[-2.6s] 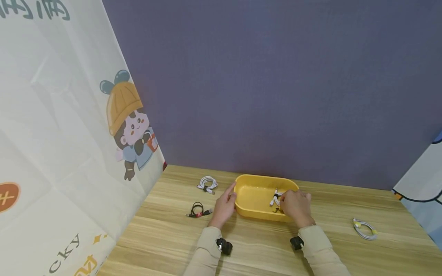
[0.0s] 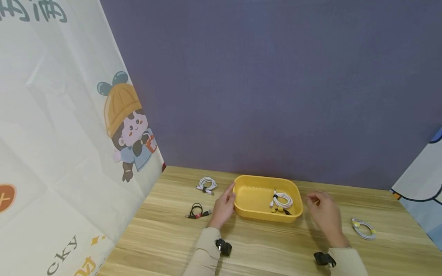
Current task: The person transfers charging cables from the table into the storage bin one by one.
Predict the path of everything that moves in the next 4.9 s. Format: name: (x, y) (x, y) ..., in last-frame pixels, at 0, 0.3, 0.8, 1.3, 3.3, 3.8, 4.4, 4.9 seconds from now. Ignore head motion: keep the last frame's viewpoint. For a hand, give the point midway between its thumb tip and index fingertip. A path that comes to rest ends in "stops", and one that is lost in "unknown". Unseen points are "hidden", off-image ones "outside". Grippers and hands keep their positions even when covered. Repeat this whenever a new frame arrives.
coiled grey cable with yellow tie: (364, 229) (364, 229) (364, 229) hidden (358, 225) (356, 223) (353, 220) (347, 215)
right hand: (310, 199) (316, 200) (331, 203) (344, 206) (359, 231) (357, 232) (354, 229) (352, 221)

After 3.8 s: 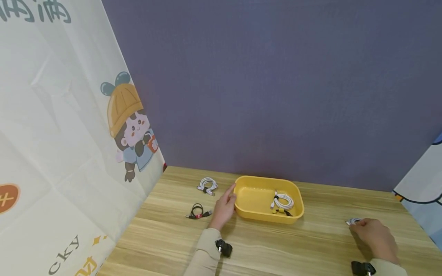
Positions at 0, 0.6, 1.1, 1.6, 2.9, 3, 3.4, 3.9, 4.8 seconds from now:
coiled grey cable with yellow tie: (358, 224) (354, 221) (348, 215) (341, 210) (330, 203) (330, 202) (326, 201) (322, 200) (316, 199)
right hand: (359, 234) (356, 231) (353, 222) (349, 214) (336, 207) (335, 206) (331, 206) (327, 206) (321, 205)

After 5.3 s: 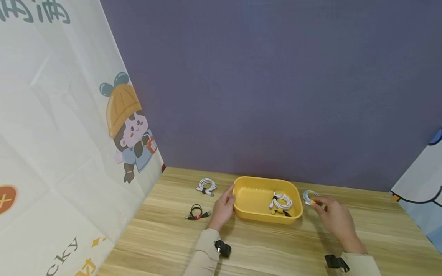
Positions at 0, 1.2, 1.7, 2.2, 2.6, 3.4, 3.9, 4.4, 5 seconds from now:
coiled grey cable with yellow tie: (310, 198) (300, 198) (296, 198) (289, 204) (284, 205) (277, 205) (275, 204) (273, 203) (266, 204)
right hand: (315, 203) (303, 204) (299, 205) (292, 210) (288, 211) (282, 211) (280, 211) (276, 210) (269, 212)

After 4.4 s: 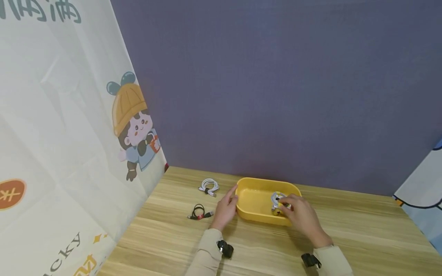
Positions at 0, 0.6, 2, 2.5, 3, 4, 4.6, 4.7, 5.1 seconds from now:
coiled grey cable with yellow tie: (278, 200) (272, 201) (266, 204) (265, 202) (263, 206) (260, 214) stops
right hand: (282, 207) (274, 208) (268, 211) (267, 209) (266, 212) (261, 221) (264, 217) (265, 215) (281, 203)

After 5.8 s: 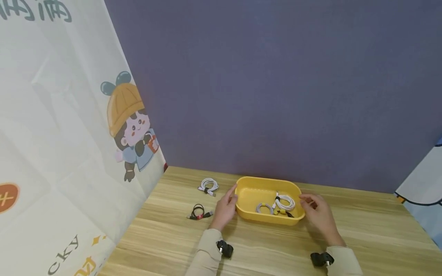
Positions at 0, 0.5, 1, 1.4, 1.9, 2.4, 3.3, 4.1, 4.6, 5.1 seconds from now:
left hand: (238, 191) (236, 192) (238, 190) (239, 190) (239, 190) (236, 191) (201, 202) (196, 211) stops

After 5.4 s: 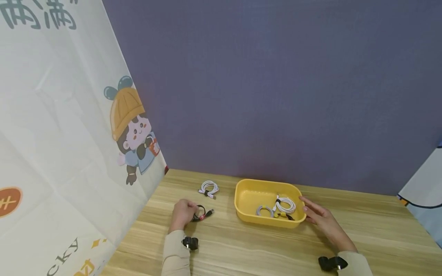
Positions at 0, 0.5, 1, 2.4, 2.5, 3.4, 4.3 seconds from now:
coiled black cable with red tie: (200, 212) (207, 205) (209, 202) (217, 198) (217, 197) (224, 191) (235, 191)
left hand: (199, 211) (205, 203) (207, 198) (214, 196) (214, 196) (222, 190) (233, 191)

